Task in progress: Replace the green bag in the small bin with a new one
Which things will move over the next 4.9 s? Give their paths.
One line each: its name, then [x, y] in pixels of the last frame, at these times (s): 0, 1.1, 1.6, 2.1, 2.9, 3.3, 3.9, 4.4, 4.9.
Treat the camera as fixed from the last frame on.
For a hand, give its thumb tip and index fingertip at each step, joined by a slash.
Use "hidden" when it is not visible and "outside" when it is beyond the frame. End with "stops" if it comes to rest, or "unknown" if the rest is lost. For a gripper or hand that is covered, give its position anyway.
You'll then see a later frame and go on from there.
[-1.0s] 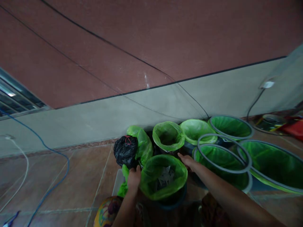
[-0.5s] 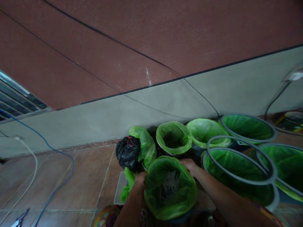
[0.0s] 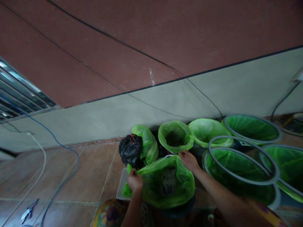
green drawstring bag with trash: [166, 183] [166, 184] [169, 185] [172, 189] [180, 195] [182, 195] [175, 189] [178, 197] [183, 199]
right hand: [180, 153]/[180, 156] [171, 156]/[168, 158] [176, 151]/[175, 153] [177, 156]/[173, 152] [163, 172]/[165, 178] [165, 165]/[162, 170] [191, 186]/[190, 182] [170, 184]/[180, 190] [171, 186]/[177, 193]

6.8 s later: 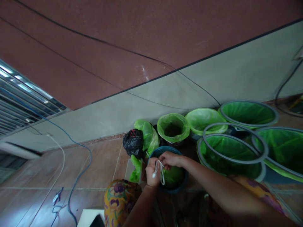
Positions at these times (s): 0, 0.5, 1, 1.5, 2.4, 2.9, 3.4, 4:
right hand: [162, 165]/[160, 166] [162, 155]/[160, 156] [170, 155]/[169, 157] [168, 155]/[168, 158] [164, 160]/[158, 160] [163, 160]/[164, 162] [165, 160]/[160, 160] [161, 161]/[159, 165]

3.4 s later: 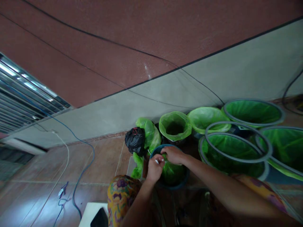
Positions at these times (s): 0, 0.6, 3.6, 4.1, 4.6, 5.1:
green drawstring bag with trash: [173, 172] [174, 172] [134, 127] stops
empty green bin liner: [137, 166] [137, 166] [137, 166] [137, 166] [138, 163] [131, 162]
left hand: [164, 162]/[164, 160] [160, 159]/[161, 158] [133, 136]/[130, 129] [130, 140]/[126, 134] [138, 167]/[138, 162] [125, 154]/[127, 155]

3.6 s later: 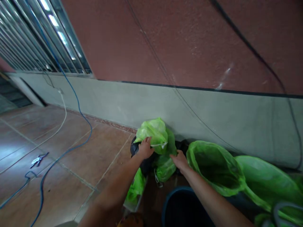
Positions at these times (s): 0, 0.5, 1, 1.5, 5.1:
empty green bin liner: [135, 189] [135, 189] [139, 182] [134, 181] outside
left hand: [153, 148]/[151, 136] [146, 150]/[142, 138] [140, 190]/[141, 181] [133, 169]/[134, 170] outside/[121, 214]

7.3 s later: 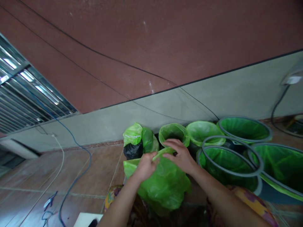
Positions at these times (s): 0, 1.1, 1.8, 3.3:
empty green bin liner: [161, 182] [162, 186] [151, 178] [148, 164]
left hand: [160, 159]/[161, 161] [130, 162]/[130, 167] [106, 160]/[109, 168] [102, 159]/[98, 156]
right hand: [164, 155]/[163, 144] [167, 167]/[168, 168] [175, 151]/[173, 149] [171, 142]/[168, 141]

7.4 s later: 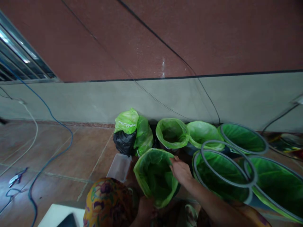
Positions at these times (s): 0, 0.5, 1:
left hand: [156, 195]/[155, 199] [143, 174]/[135, 166] [141, 154]/[143, 156]
right hand: [172, 166]/[170, 163] [171, 159]/[170, 150] [163, 151]/[162, 155]

